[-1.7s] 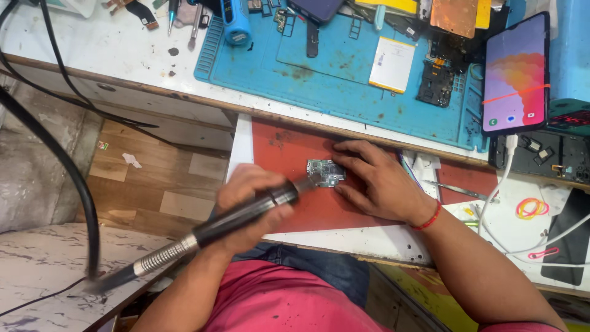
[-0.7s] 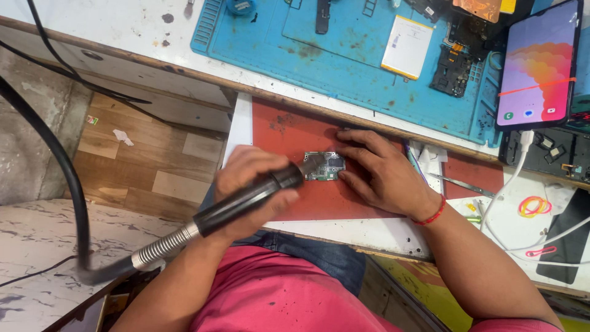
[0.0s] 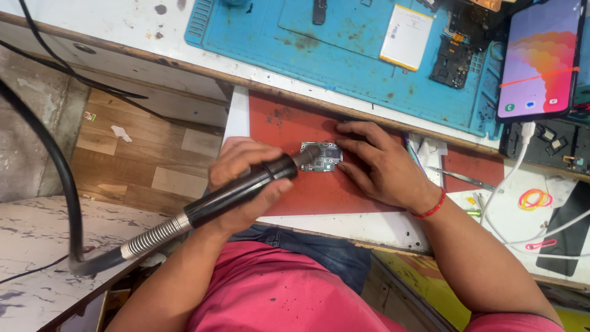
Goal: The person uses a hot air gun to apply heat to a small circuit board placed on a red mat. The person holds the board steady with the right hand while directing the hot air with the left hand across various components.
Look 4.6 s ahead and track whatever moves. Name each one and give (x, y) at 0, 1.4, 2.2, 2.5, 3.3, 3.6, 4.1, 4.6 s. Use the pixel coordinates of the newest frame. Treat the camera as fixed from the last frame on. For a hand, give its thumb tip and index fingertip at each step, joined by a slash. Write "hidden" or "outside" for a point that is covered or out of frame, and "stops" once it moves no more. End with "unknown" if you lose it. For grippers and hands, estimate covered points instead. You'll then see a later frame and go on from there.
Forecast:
black hot air gun: (226, 197) (227, 198) (239, 199) (235, 201) (229, 197) (225, 197) (224, 199) (206, 210)
left hand: (291, 187)/(278, 156) (290, 179)/(276, 155) (302, 193)/(288, 159) (298, 194)/(287, 167) (291, 180)/(279, 155) (288, 183)/(275, 160) (289, 188)/(276, 163) (276, 210)/(268, 175)

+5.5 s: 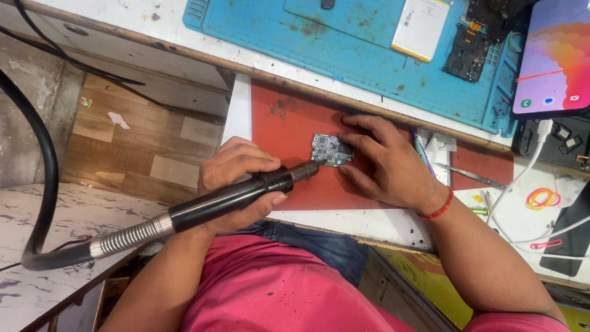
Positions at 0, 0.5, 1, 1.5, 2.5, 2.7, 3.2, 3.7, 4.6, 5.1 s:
black hot air gun: (218, 202) (220, 203) (219, 201) (208, 188) (223, 186) (230, 197) (231, 194) (227, 191) stops
small green circuit board: (332, 150) (332, 149) (333, 150) (332, 150) (326, 153) (326, 152) (322, 158) (321, 156) stops
left hand: (285, 196)/(274, 166) (289, 197)/(278, 163) (287, 198)/(276, 162) (273, 171)/(261, 146) (289, 180)/(275, 148) (296, 200)/(284, 164) (298, 196)/(285, 159) (296, 191)/(284, 154) (297, 194)/(287, 156) (297, 189)/(286, 152)

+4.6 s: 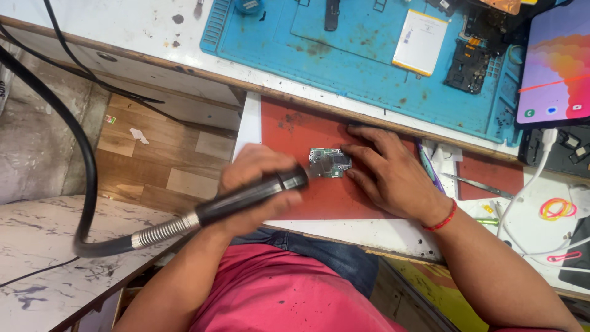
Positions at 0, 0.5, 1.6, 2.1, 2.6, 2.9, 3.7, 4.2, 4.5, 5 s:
left hand: (301, 207)/(292, 170) (302, 201)/(291, 166) (307, 210)/(298, 173) (305, 210)/(298, 177) (304, 211)/(297, 179) (301, 202)/(293, 171) (301, 194)/(293, 163) (298, 179)/(286, 156) (306, 196)/(293, 164) (306, 204)/(297, 174)

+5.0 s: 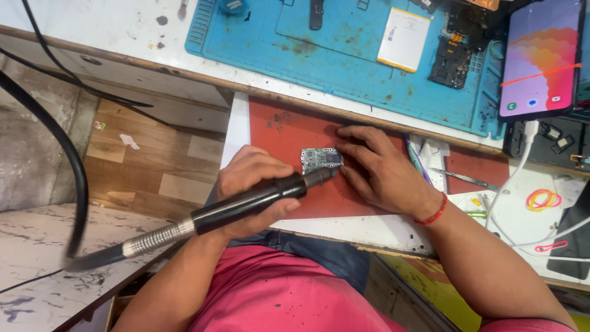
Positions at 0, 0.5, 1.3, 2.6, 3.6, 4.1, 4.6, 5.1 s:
black hot air gun: (234, 207) (228, 212) (211, 201) (227, 212) (224, 206) (223, 203) (217, 192) (213, 204)
left hand: (296, 204)/(286, 174) (294, 213)/(285, 177) (280, 193)/(269, 163) (293, 210)/(281, 175) (290, 199)/(276, 164) (288, 194)/(275, 163) (281, 180)/(268, 153) (280, 188)/(268, 161)

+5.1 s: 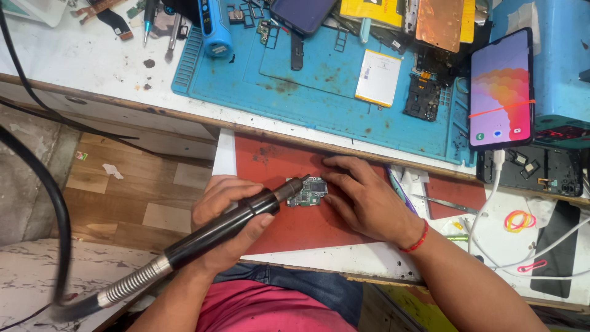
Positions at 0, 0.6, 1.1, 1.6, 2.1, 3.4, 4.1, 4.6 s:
black hot air gun: (208, 236) (225, 241) (223, 240) (216, 232) (211, 228) (225, 239) (206, 240) (213, 226)
small green circuit board: (307, 191) (309, 188) (310, 187) (309, 186) (311, 188) (309, 186) (314, 186) (319, 184)
left hand: (273, 217)/(261, 192) (288, 239)/(277, 205) (286, 234)/(276, 202) (281, 223)/(270, 193) (275, 209)/(261, 186) (289, 238)/(278, 205) (272, 230)/(264, 201) (274, 207)/(260, 186)

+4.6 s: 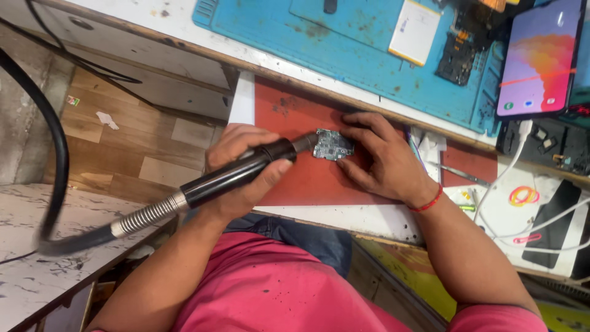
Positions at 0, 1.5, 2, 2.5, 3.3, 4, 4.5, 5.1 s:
black hot air gun: (224, 178) (234, 185) (238, 188) (242, 195) (244, 190) (242, 183) (219, 176) (221, 176)
left hand: (289, 163)/(275, 140) (298, 187)/(288, 150) (304, 191)/(292, 154) (303, 200)/(296, 165) (308, 194)/(298, 157) (301, 194)/(296, 162) (284, 184)/(279, 150) (293, 188)/(287, 152)
right hand: (344, 164)/(343, 130) (350, 163)/(341, 133) (348, 158)/(342, 129) (349, 158)/(342, 128) (350, 158)/(343, 129) (346, 170)/(345, 133) (342, 174)/(346, 142) (342, 173)/(351, 140)

